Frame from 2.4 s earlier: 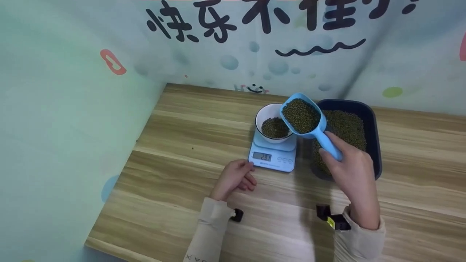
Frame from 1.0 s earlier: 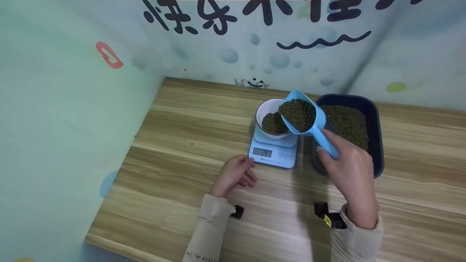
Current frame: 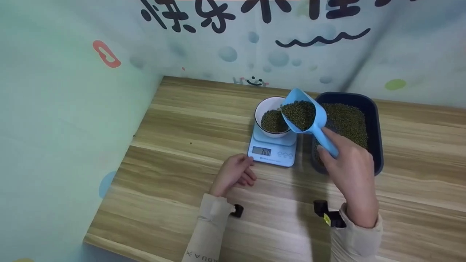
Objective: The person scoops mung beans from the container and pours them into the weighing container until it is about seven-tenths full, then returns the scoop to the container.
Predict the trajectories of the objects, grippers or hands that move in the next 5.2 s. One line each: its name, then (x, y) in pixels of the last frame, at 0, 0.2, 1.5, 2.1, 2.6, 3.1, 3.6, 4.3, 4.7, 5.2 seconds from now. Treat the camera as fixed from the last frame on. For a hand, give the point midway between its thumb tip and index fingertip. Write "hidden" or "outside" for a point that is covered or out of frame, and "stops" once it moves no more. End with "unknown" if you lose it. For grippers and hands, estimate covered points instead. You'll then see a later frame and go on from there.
light blue plastic scoop: (308, 118) (307, 118) (302, 115) (306, 113) (308, 113) (309, 111) (310, 111) (301, 113) (295, 115) (296, 115)
right hand: (320, 132) (318, 132) (313, 130) (314, 129) (315, 128) (317, 127) (317, 128) (310, 130) (304, 132) (306, 132)

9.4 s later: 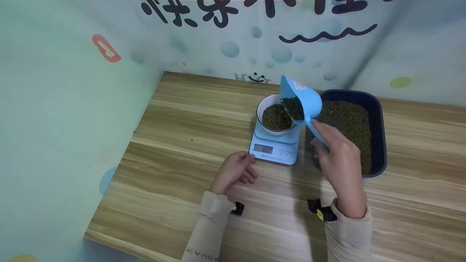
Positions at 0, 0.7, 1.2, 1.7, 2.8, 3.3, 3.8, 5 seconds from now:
light blue plastic scoop: (304, 107) (306, 104) (304, 104) (302, 104) (288, 107) (290, 106) (297, 103) (364, 161)
right hand: (312, 126) (311, 124) (309, 125) (306, 125) (295, 129) (298, 127) (304, 125) (392, 170)

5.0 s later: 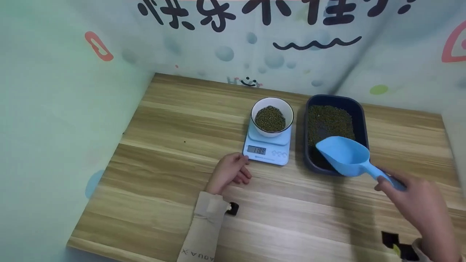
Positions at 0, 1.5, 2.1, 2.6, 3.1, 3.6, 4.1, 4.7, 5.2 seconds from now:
light blue plastic scoop: (352, 159) (333, 144) (331, 132) (330, 128) (329, 124) (328, 126) (332, 126) (335, 125) (336, 124)
right hand: (377, 167) (339, 152) (336, 143) (334, 137) (333, 136) (333, 141) (336, 139) (338, 139) (342, 137)

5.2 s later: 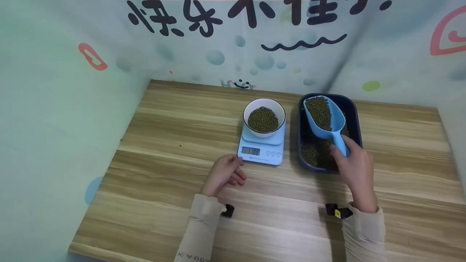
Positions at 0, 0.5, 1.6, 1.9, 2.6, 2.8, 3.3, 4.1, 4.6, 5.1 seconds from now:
light blue plastic scoop: (327, 122) (327, 120) (312, 113) (310, 110) (305, 111) (304, 112) (296, 111) stops
right hand: (334, 134) (337, 134) (325, 130) (321, 126) (313, 127) (312, 128) (303, 128) (301, 128) stops

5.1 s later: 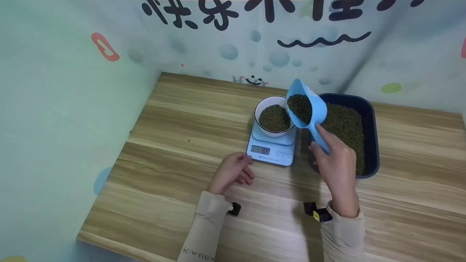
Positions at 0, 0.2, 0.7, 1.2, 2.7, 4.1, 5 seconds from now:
light blue plastic scoop: (309, 111) (310, 111) (310, 111) (309, 111) (296, 113) (292, 113) (296, 111)
right hand: (313, 128) (315, 128) (314, 129) (312, 130) (301, 131) stops

